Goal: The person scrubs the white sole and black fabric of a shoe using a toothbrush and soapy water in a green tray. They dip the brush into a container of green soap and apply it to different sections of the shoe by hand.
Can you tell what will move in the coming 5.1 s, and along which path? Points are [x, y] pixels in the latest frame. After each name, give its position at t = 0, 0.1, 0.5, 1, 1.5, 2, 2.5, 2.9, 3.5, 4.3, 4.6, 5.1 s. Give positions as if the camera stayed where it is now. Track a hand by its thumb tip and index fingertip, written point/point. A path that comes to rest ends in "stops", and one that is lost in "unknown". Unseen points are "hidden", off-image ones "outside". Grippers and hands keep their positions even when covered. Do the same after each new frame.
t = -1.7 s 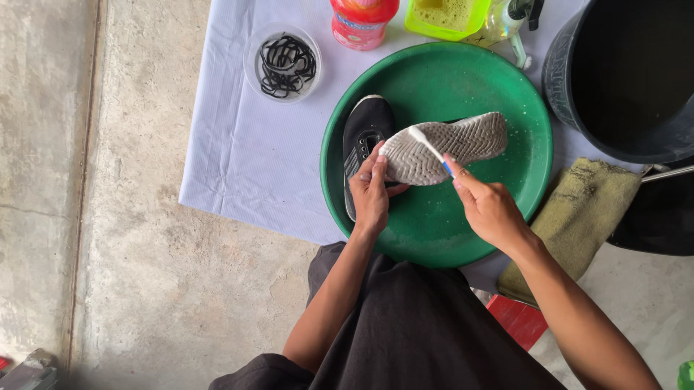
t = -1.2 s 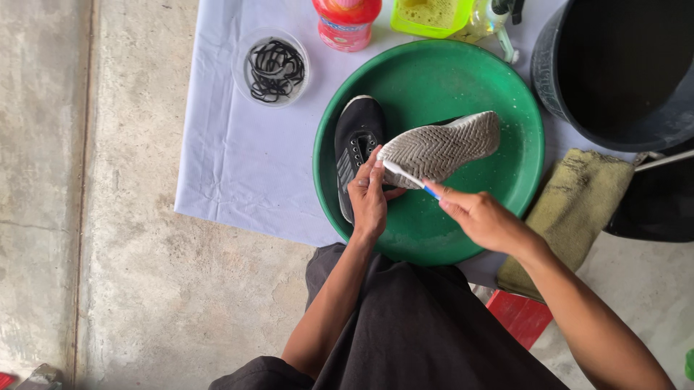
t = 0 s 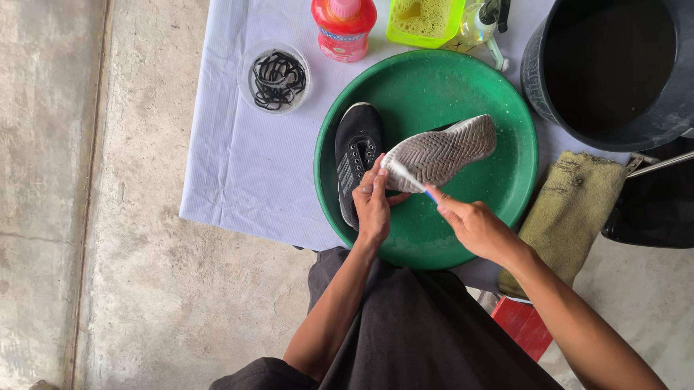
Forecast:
black sneaker with white sole: [438, 153] [439, 154] [441, 152] [440, 153] [449, 163] [452, 154] [457, 147] [463, 158] [465, 171] [441, 189] [443, 191] [438, 174]
blue and white toothbrush: [421, 186] [420, 189] [423, 186] [439, 179] [466, 138] outside [443, 21] [489, 145] [470, 211] [435, 216] [416, 228] [466, 195]
left hand: [382, 171]/[388, 157] [382, 170]/[391, 159] [387, 170]/[394, 156] [379, 178]/[376, 156] [411, 197]/[399, 150] [414, 194]/[406, 149] [414, 185]/[415, 147] [425, 198]/[426, 153] [448, 218]/[408, 166] [421, 230]/[391, 171] [425, 237]/[399, 171] [414, 224]/[388, 164]
right hand: [441, 211]/[429, 182] [441, 208]/[431, 188] [440, 210]/[431, 184] [450, 205]/[448, 177] [474, 167]/[474, 166] [477, 13]/[471, 7] [456, 29]/[454, 36] [496, 165]/[482, 172] [476, 239]/[479, 210] [450, 244]/[447, 215] [439, 257]/[434, 229] [468, 229]/[468, 199]

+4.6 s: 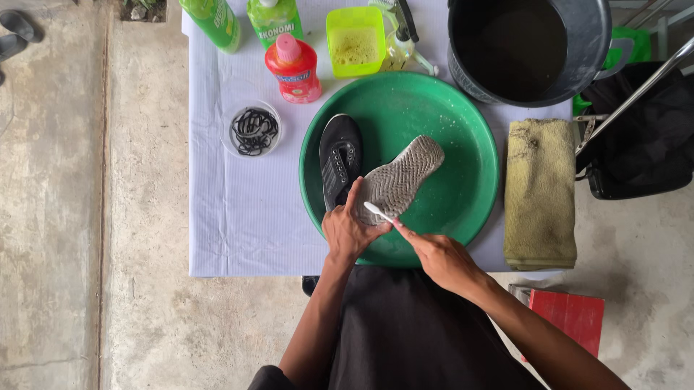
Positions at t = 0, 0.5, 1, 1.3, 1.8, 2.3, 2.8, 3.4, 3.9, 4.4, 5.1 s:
black sneaker with white sole: [398, 180] [393, 173] [391, 167] [391, 167] [393, 168] stops
blue and white toothbrush: [387, 218] [419, 179] [387, 206] [412, 178] [406, 181] [409, 181] [394, 203] [393, 202] [394, 189] [398, 183] [400, 175]
left hand: [397, 223]/[358, 177] [388, 221]/[351, 179] [388, 215]/[348, 175] [388, 215]/[348, 174] [391, 216]/[349, 176] [387, 219]/[350, 175] [386, 218]/[353, 175] [383, 222]/[352, 176] [384, 219]/[350, 177] [384, 219]/[351, 176] [382, 213]/[351, 170]
right hand: [416, 237]/[401, 212] [433, 207]/[422, 181] [422, 225]/[402, 203] [434, 208]/[418, 183] [425, 208]/[414, 182] [429, 202]/[417, 181] [418, 215]/[402, 198] [413, 208]/[398, 194] [410, 203]/[395, 190] [420, 196]/[406, 179] [419, 202]/[406, 179]

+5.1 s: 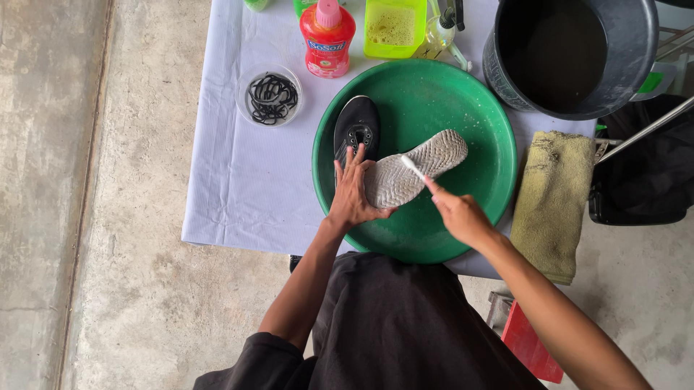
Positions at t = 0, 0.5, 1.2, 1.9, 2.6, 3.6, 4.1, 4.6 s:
blue and white toothbrush: [419, 173] [398, 203] [407, 179] [412, 167] [407, 169] [407, 168] [395, 203] [432, 163]
right hand: [433, 204]/[424, 179] [424, 218]/[409, 197] [430, 198]/[417, 175] [433, 193]/[418, 171] [423, 196]/[409, 174] [421, 194]/[409, 174] [421, 212]/[406, 197] [439, 195]/[429, 174]

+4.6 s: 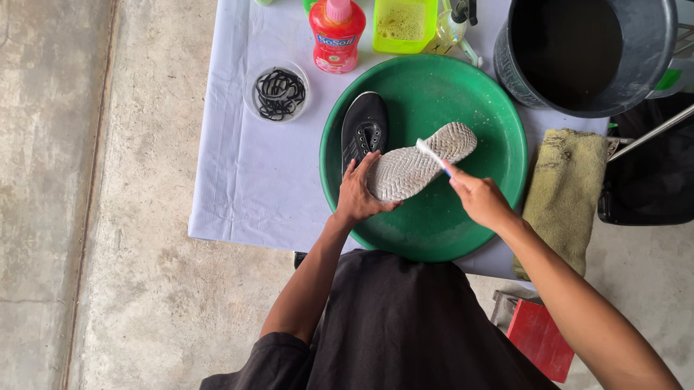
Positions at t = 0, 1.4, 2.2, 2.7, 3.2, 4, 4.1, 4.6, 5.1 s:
blue and white toothbrush: [438, 160] [458, 167] [412, 195] [422, 157] [424, 182] [415, 170] [402, 195] [397, 196] [395, 189]
right hand: [445, 193]/[435, 171] [461, 198]/[457, 176] [434, 205]/[421, 187] [436, 185]/[427, 166] [436, 189]/[438, 190] [424, 176]/[438, 200] [416, 193]/[436, 213] [410, 196]/[434, 216] [409, 192]/[427, 214]

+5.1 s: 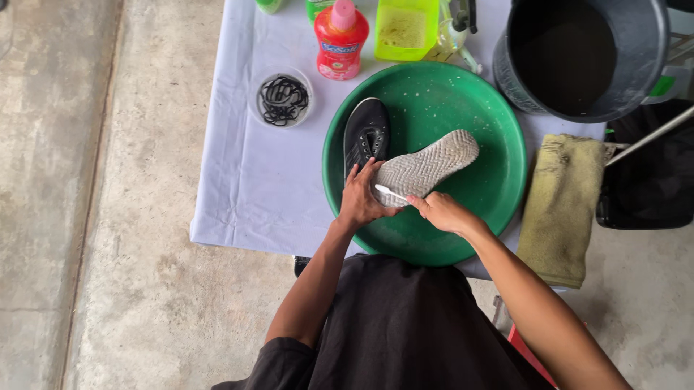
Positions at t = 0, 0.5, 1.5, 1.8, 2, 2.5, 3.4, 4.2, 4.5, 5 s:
blue and white toothbrush: [397, 195] [412, 181] [412, 188] [416, 183] [396, 211] [403, 197] [390, 205] [380, 208] [401, 197] [386, 203]
left hand: [400, 211]/[382, 163] [402, 215]/[384, 167] [398, 214]/[378, 168] [399, 216]/[377, 170] [401, 215]/[379, 170] [398, 217]/[381, 171] [404, 214]/[380, 179] [399, 221]/[376, 184] [403, 228]/[372, 188] [397, 224]/[373, 186]
right hand: [411, 198]/[429, 220] [419, 184]/[437, 208] [422, 195]/[441, 221] [423, 192]/[436, 218] [413, 207]/[431, 230] [417, 199]/[433, 223] [399, 211]/[397, 239] [395, 211]/[396, 238] [410, 205]/[406, 232] [400, 210]/[403, 239]

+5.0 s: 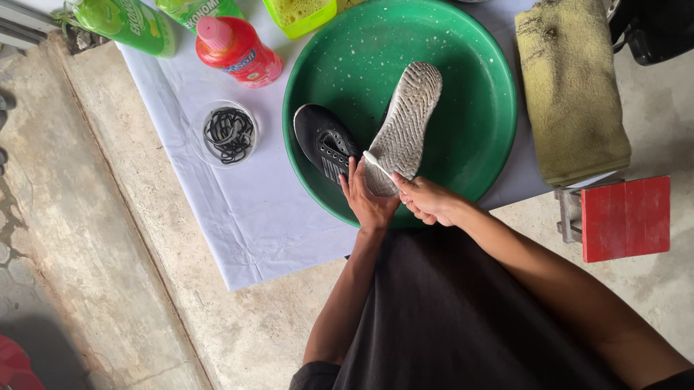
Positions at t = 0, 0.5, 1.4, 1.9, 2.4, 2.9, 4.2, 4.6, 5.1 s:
black sneaker with white sole: [402, 129] [401, 131] [403, 128] [404, 125] [406, 122] [415, 111] [400, 97] [401, 89] [398, 88]
blue and white toothbrush: [383, 169] [406, 151] [405, 149] [381, 175] [401, 187] [429, 134] [423, 43] outside outside
left hand: [405, 183]/[363, 158] [403, 188]/[362, 159] [407, 185]/[365, 159] [397, 175]/[364, 154] [411, 176]/[365, 146] [405, 169]/[368, 128] [407, 151]/[359, 119] [404, 148]/[359, 114] [401, 146]/[358, 112]
right hand: [400, 170]/[415, 198] [414, 157]/[423, 187] [410, 158]/[415, 188] [394, 173]/[408, 200] [417, 186]/[443, 204] [448, 134]/[470, 155] [446, 62]/[441, 67] outside outside

